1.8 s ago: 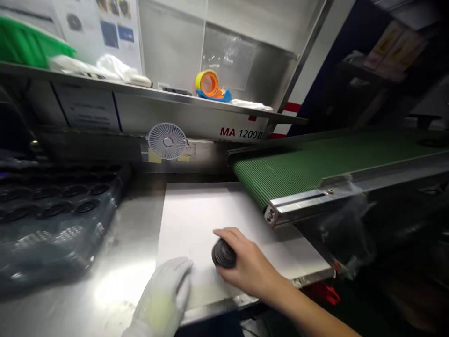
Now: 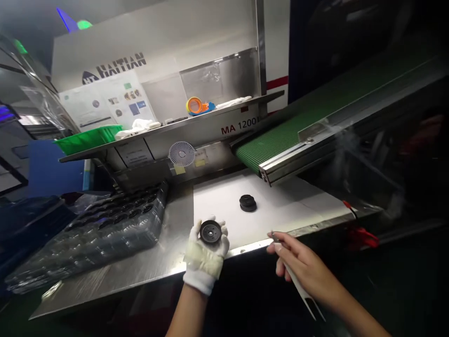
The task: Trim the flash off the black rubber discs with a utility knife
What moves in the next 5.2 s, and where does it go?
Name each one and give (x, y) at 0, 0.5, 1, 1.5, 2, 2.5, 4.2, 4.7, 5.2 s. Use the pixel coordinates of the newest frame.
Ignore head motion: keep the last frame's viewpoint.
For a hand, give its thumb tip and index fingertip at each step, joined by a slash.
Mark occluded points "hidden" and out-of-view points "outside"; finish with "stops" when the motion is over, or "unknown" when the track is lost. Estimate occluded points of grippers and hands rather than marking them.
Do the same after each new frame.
black rubber disc: (210, 232) (189, 249) (195, 254) (187, 257) (199, 241) (199, 236) hidden hidden (198, 235)
utility knife: (297, 283) (207, 248) (215, 250) (204, 254) (212, 241) (210, 246) hidden hidden (211, 244)
left hand: (206, 219)/(215, 219) (186, 238)/(186, 232) (192, 236)/(192, 231) (183, 239)/(182, 234) (195, 226)/(193, 222) (192, 225)/(190, 219) unknown
right hand: (276, 239)/(268, 233) (208, 244)/(209, 256) (217, 247)/(216, 256) (206, 251)/(209, 262) (213, 238)/(217, 250) (210, 241)/(212, 253) unknown

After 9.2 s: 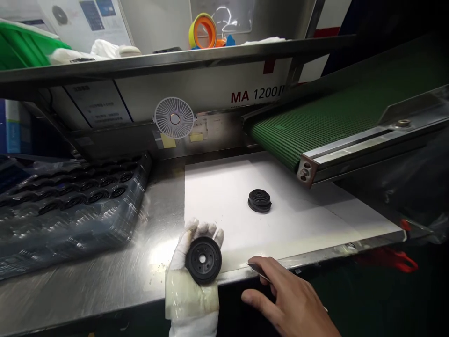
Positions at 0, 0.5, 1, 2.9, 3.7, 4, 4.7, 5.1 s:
black rubber disc: (203, 259) (208, 263) (204, 264) (171, 208) stops
black rubber disc: (260, 198) (260, 198) (260, 198) (202, 238) (209, 268) (207, 265) stops
utility knife: (258, 272) (252, 276) (245, 277) (269, 232) (227, 265) (221, 289) (226, 271) (226, 275)
left hand: (193, 231)/(196, 224) (192, 234)/(200, 225) (188, 239)/(192, 228) (196, 218)/(198, 218) (203, 241)/(203, 235) (205, 240)/(204, 233) (203, 240)/(202, 233) (200, 239)/(201, 233)
right hand: (249, 286)/(252, 271) (256, 284)/(248, 258) (252, 287)/(241, 269) (271, 242)/(268, 234) (235, 268)/(236, 282) (231, 284)/(233, 301) (234, 273)/(234, 287) (232, 277)/(234, 293)

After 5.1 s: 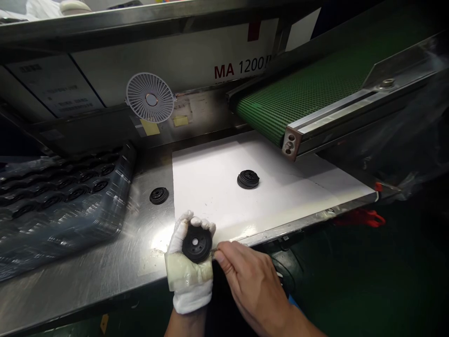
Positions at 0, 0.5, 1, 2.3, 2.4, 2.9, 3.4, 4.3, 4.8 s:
utility knife: (214, 250) (210, 252) (211, 244) (210, 247) (209, 250) (208, 248) (205, 256) (204, 257) (207, 252)
right hand: (220, 251)/(223, 265) (215, 253)/(217, 266) (217, 246)/(219, 257) (216, 248)/(214, 258) (214, 250)/(215, 261) (215, 249)/(213, 259) (211, 255)/(210, 265) stops

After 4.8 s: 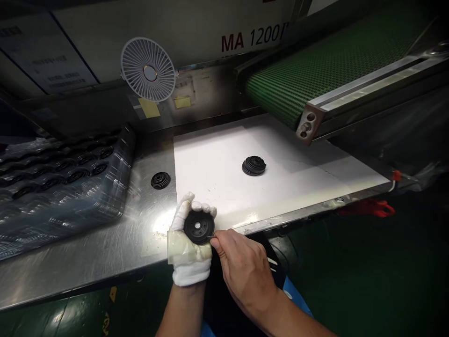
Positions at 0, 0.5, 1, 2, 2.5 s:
utility knife: (211, 237) (215, 234) (214, 237) (248, 247) (250, 238)
left hand: (189, 202)/(189, 198) (191, 206)/(195, 200) (193, 210)/(202, 196) (190, 203)/(190, 195) (188, 205)/(192, 195)
right hand: (217, 239)/(216, 250) (222, 235)/(220, 244) (220, 238)/(218, 247) (240, 260)/(245, 252) (243, 244)/(231, 217)

